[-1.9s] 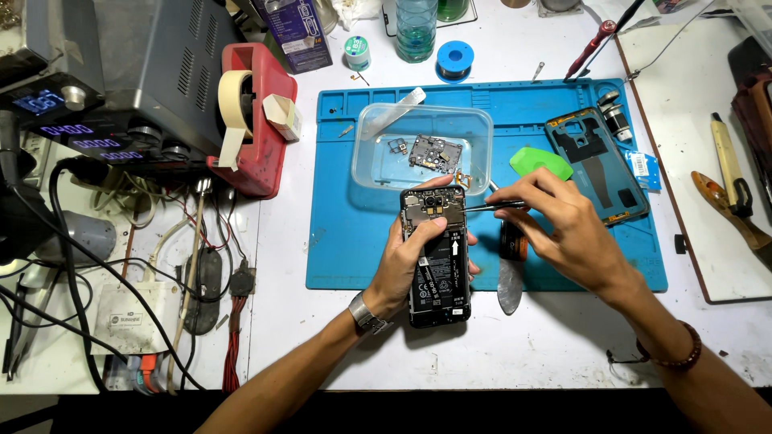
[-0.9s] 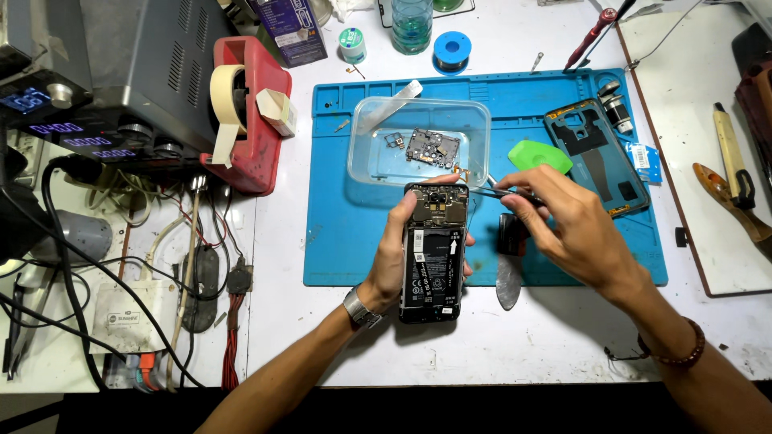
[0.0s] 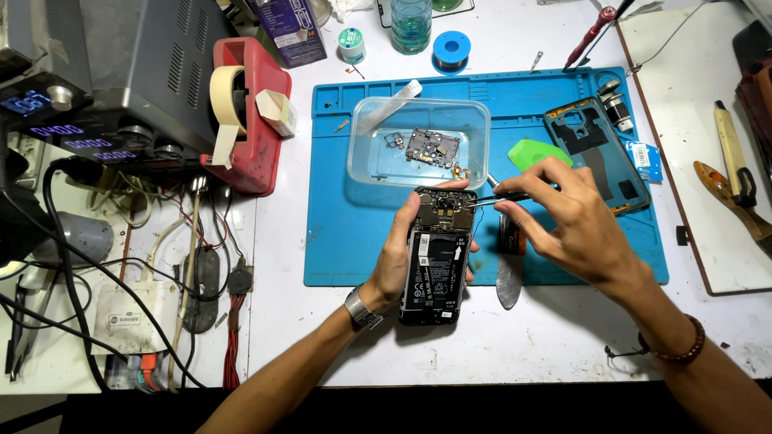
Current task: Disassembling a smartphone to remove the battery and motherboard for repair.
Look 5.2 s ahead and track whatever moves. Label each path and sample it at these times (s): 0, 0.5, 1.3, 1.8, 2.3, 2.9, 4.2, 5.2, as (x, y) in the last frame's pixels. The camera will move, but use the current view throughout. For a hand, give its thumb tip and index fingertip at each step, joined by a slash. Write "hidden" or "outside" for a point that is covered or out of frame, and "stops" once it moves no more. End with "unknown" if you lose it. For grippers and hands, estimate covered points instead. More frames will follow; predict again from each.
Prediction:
phone motherboard: (444, 212) (446, 213) (447, 213) (461, 213) (457, 217) (497, 174) (490, 180) (444, 200)
black tweezers: (508, 198) (511, 201) (510, 202) (514, 195) (537, 189) (562, 181) (559, 184) (499, 232)
left hand: (416, 195)/(467, 184) (417, 194)/(472, 184) (414, 192)/(469, 183) (415, 191)/(469, 177) (412, 190)/(471, 181) (415, 190)/(466, 180) (479, 287)/(477, 226) (432, 199)/(438, 197)
right hand: (501, 212)/(499, 194) (496, 204)/(494, 196) (497, 207)/(491, 198) (498, 200)/(498, 193) (503, 202)/(534, 194) (523, 178)/(526, 184) (518, 182)/(517, 187) (480, 234)/(475, 210)

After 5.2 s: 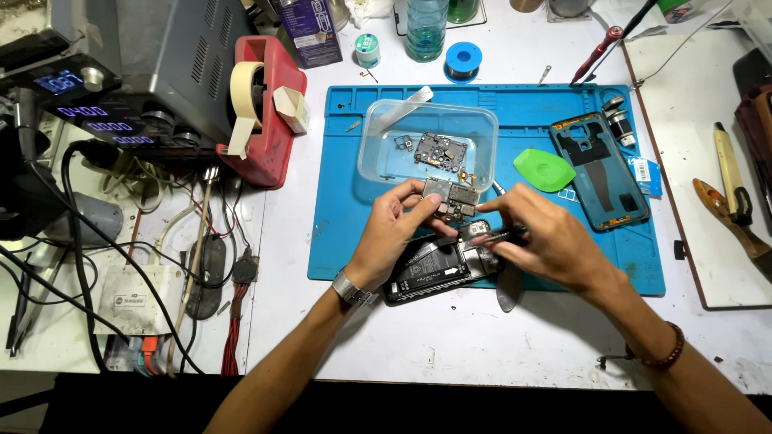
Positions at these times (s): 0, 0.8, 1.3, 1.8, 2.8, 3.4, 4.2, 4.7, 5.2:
phone motherboard: (450, 200) (451, 201) (454, 202) (455, 203) (452, 204) (458, 229) (451, 198) (435, 180) (435, 180)
black tweezers: (502, 234) (493, 203) (493, 205) (496, 206) (501, 208) (481, 148) (503, 201) (487, 203) (479, 208)
left hand: (439, 198)/(444, 197) (437, 200)/(444, 191) (442, 201)/(448, 192) (444, 202)/(452, 194) (439, 200)/(446, 194) (450, 216)/(457, 218) (437, 197)/(437, 194) (432, 194)/(427, 182) (431, 196)/(423, 186)
right hand: (483, 235)/(480, 211) (503, 207)/(492, 195) (500, 209)/(490, 199) (498, 206)/(489, 200) (494, 210)/(488, 203) (488, 150)/(483, 146) (494, 214)/(486, 191) (498, 207)/(485, 199) (492, 211)/(476, 205)

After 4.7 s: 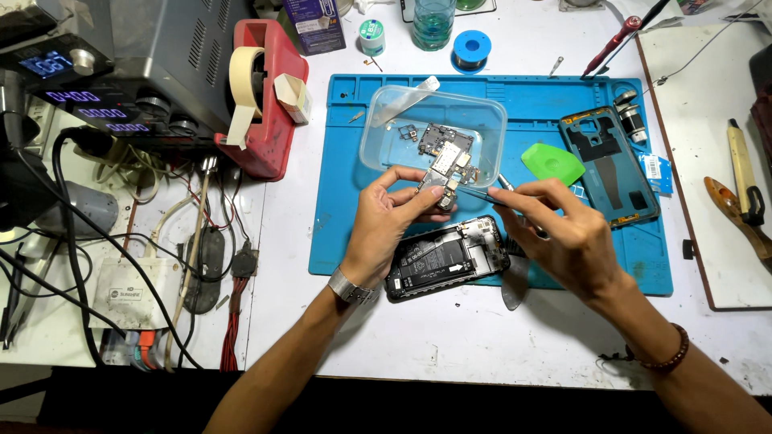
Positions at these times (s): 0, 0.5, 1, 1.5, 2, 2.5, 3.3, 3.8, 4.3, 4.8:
phone motherboard: (444, 174) (442, 173) (441, 173) (441, 172) (442, 168) (429, 152) (448, 146) (440, 138) (435, 147) (435, 147)
black phone battery: (433, 262) (433, 262) (433, 262) (433, 262) (433, 262) (433, 262) (433, 262) (433, 262) (433, 262) (453, 255)
black tweezers: (497, 199) (488, 201) (487, 201) (486, 202) (489, 192) (504, 144) (606, 172) (615, 177) (595, 156) (628, 153)
left hand: (441, 189)/(435, 176) (439, 190)/(430, 180) (440, 187)/(432, 177) (439, 186)/(431, 177) (436, 184)/(427, 173) (413, 170)/(403, 160) (404, 130)/(411, 127) (403, 126)/(409, 132) (457, 265)/(432, 223) (454, 297)/(432, 232)
right hand: (508, 203)/(496, 195) (501, 207)/(486, 201) (503, 209)/(486, 204) (500, 209)/(486, 205) (501, 201)/(491, 198) (511, 149)/(499, 144) (559, 163)/(555, 141) (558, 167)/(552, 145) (568, 163)/(567, 137) (583, 153)/(588, 156)

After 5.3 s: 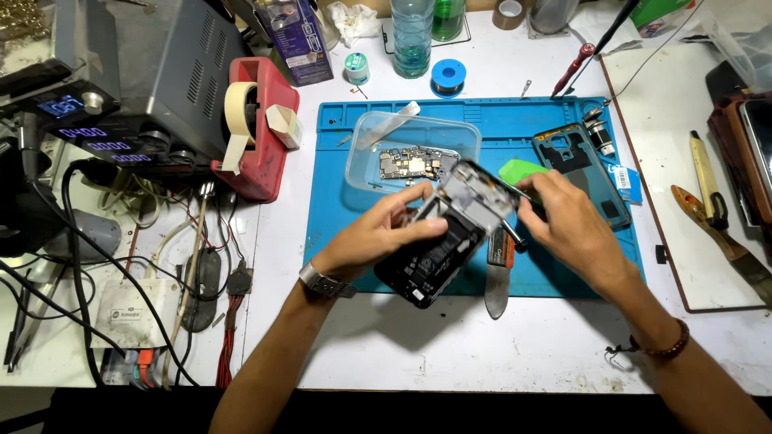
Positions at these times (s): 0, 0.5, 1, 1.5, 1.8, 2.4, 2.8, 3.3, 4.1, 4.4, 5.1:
opened smartphone chassis: (448, 234) (388, 197) (379, 199) (375, 198) (375, 199) (374, 199) (369, 197) (373, 200) (369, 198) stops
black phone battery: (435, 251) (391, 210) (383, 211) (381, 209) (381, 210) (380, 209) (376, 208) (381, 212) (379, 212) (372, 216) (377, 200)
black tweezers: (528, 195) (489, 218) stops
green plastic pry tool: (521, 174) (521, 180) (524, 183) (413, 254) (408, 257) (408, 259) (415, 251) (399, 262) (399, 269) (397, 267) (406, 230)
left hand: (453, 234)/(450, 227) (369, 157)/(429, 183) (339, 162)/(412, 150) (335, 171)/(408, 148) (337, 173)/(407, 147) (336, 173)/(407, 149) (329, 170)/(402, 143) (334, 170)/(410, 146) (326, 173)/(397, 147) (320, 176)/(395, 149) (335, 184)/(331, 163)
right hand: (517, 202)/(519, 193) (512, 189)/(522, 168) (511, 187)/(519, 172) (401, 252)/(403, 235) (398, 251)/(398, 237) (400, 250)/(399, 243) (412, 249)/(405, 243) (422, 256)/(405, 262) (413, 271)/(401, 272) (408, 271)/(399, 271) (411, 220)/(400, 221)

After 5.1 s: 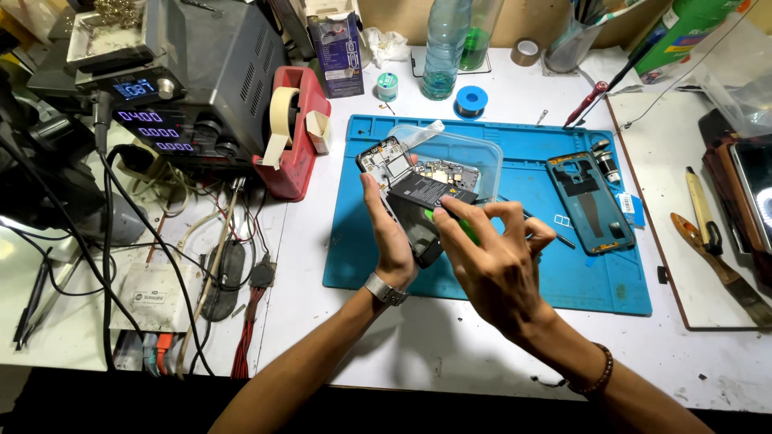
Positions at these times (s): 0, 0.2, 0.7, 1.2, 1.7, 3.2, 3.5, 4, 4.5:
opened smartphone chassis: (402, 201) (392, 196) (345, 168) (348, 170) (374, 172) (395, 177) stops
black phone battery: (432, 194) (464, 156) (425, 162) (435, 172) stops
green plastic pry tool: (452, 224) (450, 209) (444, 178) (449, 193) (528, 139) (523, 153) stops
silver precision screwdriver: (510, 226) (510, 226) (510, 226) (510, 226) (510, 226) (516, 213) (483, 222) stops
left hand: (373, 186)/(365, 169) (349, 173)/(406, 154) (292, 158)/(348, 127) (297, 155)/(354, 130) (339, 155)/(389, 131) (368, 166)/(422, 166) (367, 167)/(415, 161) (371, 173)/(402, 151) (370, 171)/(418, 164)
right hand: (451, 220)/(441, 220) (493, 176)/(501, 170) (453, 173)/(454, 178) (466, 196)/(449, 183) (529, 131)/(527, 115) (500, 219)/(500, 223) (469, 232)/(469, 238) (471, 232)/(472, 238) (476, 215)/(480, 246)

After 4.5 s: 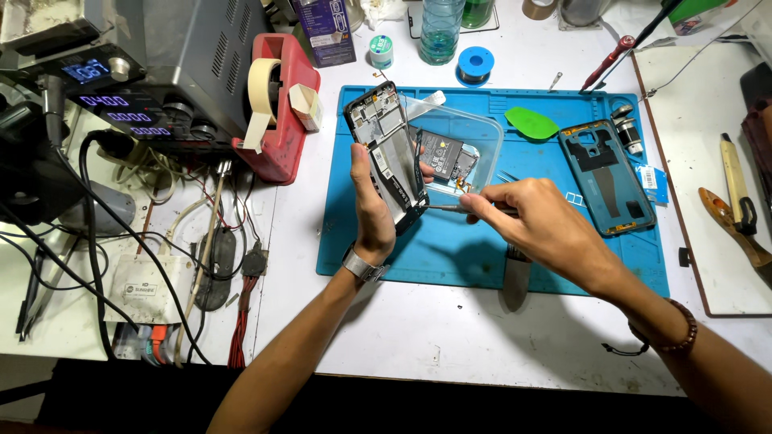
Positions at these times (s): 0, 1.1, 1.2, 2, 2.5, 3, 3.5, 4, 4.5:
opened smartphone chassis: (386, 158) (368, 149) (371, 150) (357, 146) (344, 146) (349, 145) (359, 147) (360, 147) (368, 147)
silver precision screwdriver: (475, 210) (466, 199) (457, 202) (466, 190) (467, 192) (468, 193) (469, 194) (467, 184) (472, 191)
left hand: (356, 151)/(411, 141) (331, 149)/(403, 138) (333, 148)/(403, 139) (314, 142)/(390, 132) (302, 140)/(370, 123) (309, 141)/(380, 127) (317, 141)/(386, 129) (318, 143)/(395, 134) (330, 144)/(406, 136)
right hand: (473, 199)/(478, 233) (445, 211)/(474, 193) (448, 196)/(486, 213) (457, 200)/(459, 185) (488, 155)/(505, 159) (495, 166)/(520, 165) (478, 210)/(476, 197) (458, 196)/(457, 184) (453, 204)/(475, 188)

